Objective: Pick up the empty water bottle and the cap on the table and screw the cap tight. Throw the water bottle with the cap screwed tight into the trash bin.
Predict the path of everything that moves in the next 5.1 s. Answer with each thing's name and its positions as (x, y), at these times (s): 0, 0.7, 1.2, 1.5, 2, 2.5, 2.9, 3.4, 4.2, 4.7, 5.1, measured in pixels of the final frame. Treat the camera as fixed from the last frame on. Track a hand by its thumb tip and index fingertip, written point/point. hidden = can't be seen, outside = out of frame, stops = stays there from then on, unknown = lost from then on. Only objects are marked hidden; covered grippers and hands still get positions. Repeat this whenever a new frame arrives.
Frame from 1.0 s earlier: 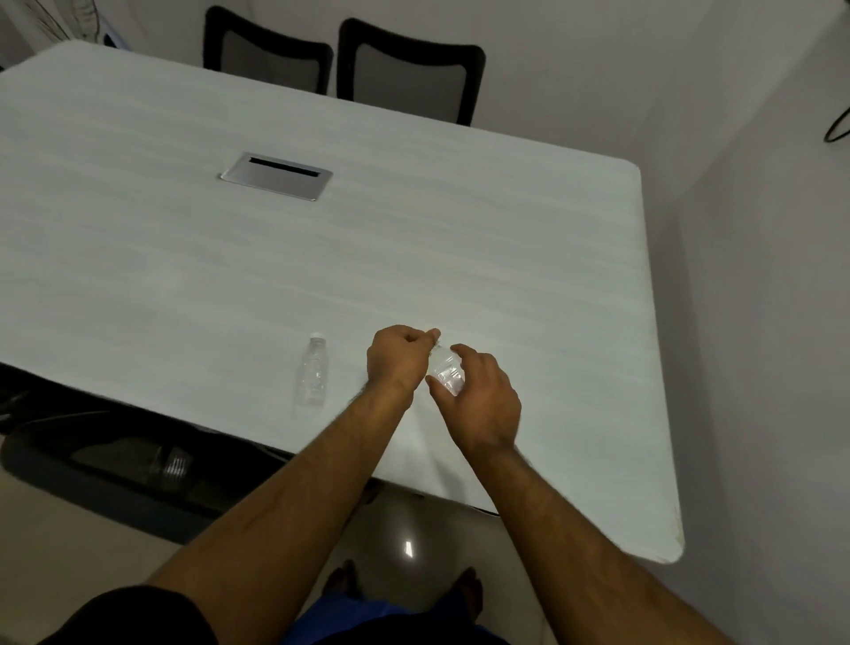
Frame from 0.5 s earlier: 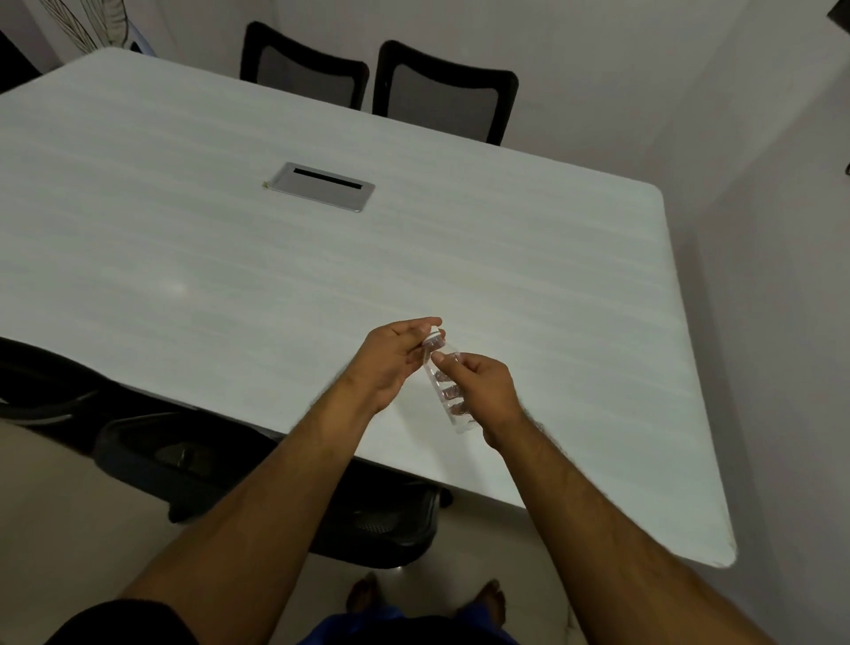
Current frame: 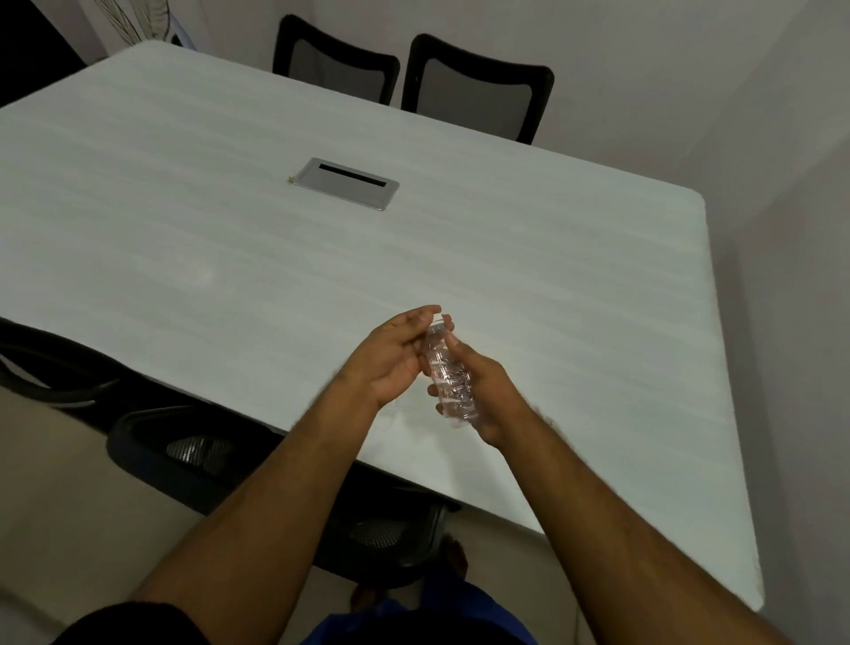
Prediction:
clear plastic bottle with red label and white cap: (449, 370) (457, 371) (433, 374) (315, 362) outside outside outside outside outside outside outside
clear plastic bottle with red label and white cap: hidden hidden (381, 365) (252, 373) outside outside outside outside outside outside outside
left hand: (430, 319)/(439, 313) (428, 323)/(429, 323) (400, 370)/(381, 375) (248, 371)/(244, 375) outside outside outside outside outside outside outside
right hand: (446, 337)/(426, 358) (453, 335)/(443, 361) (426, 340)/(424, 374) (281, 345)/(300, 346) outside outside outside outside outside outside outside

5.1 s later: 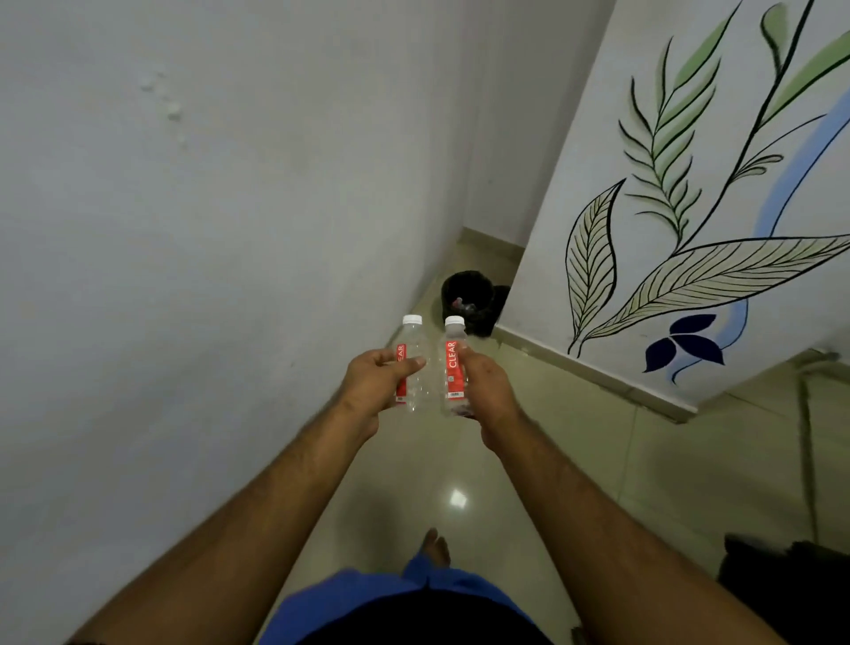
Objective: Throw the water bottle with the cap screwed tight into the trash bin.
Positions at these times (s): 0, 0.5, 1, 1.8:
clear plastic bottle with red label and white cap: (457, 367) (470, 246) (473, 256) (473, 249)
clear plastic bottle with red label and white cap: (409, 363) (446, 238) (460, 250) (466, 245)
left hand: (426, 351)/(417, 349) (455, 226)/(443, 231) (466, 239)/(459, 248) (470, 250)/(467, 256)
right hand: (461, 336)/(449, 352) (475, 231)/(468, 244) (473, 244)/(475, 256) (480, 261)/(476, 265)

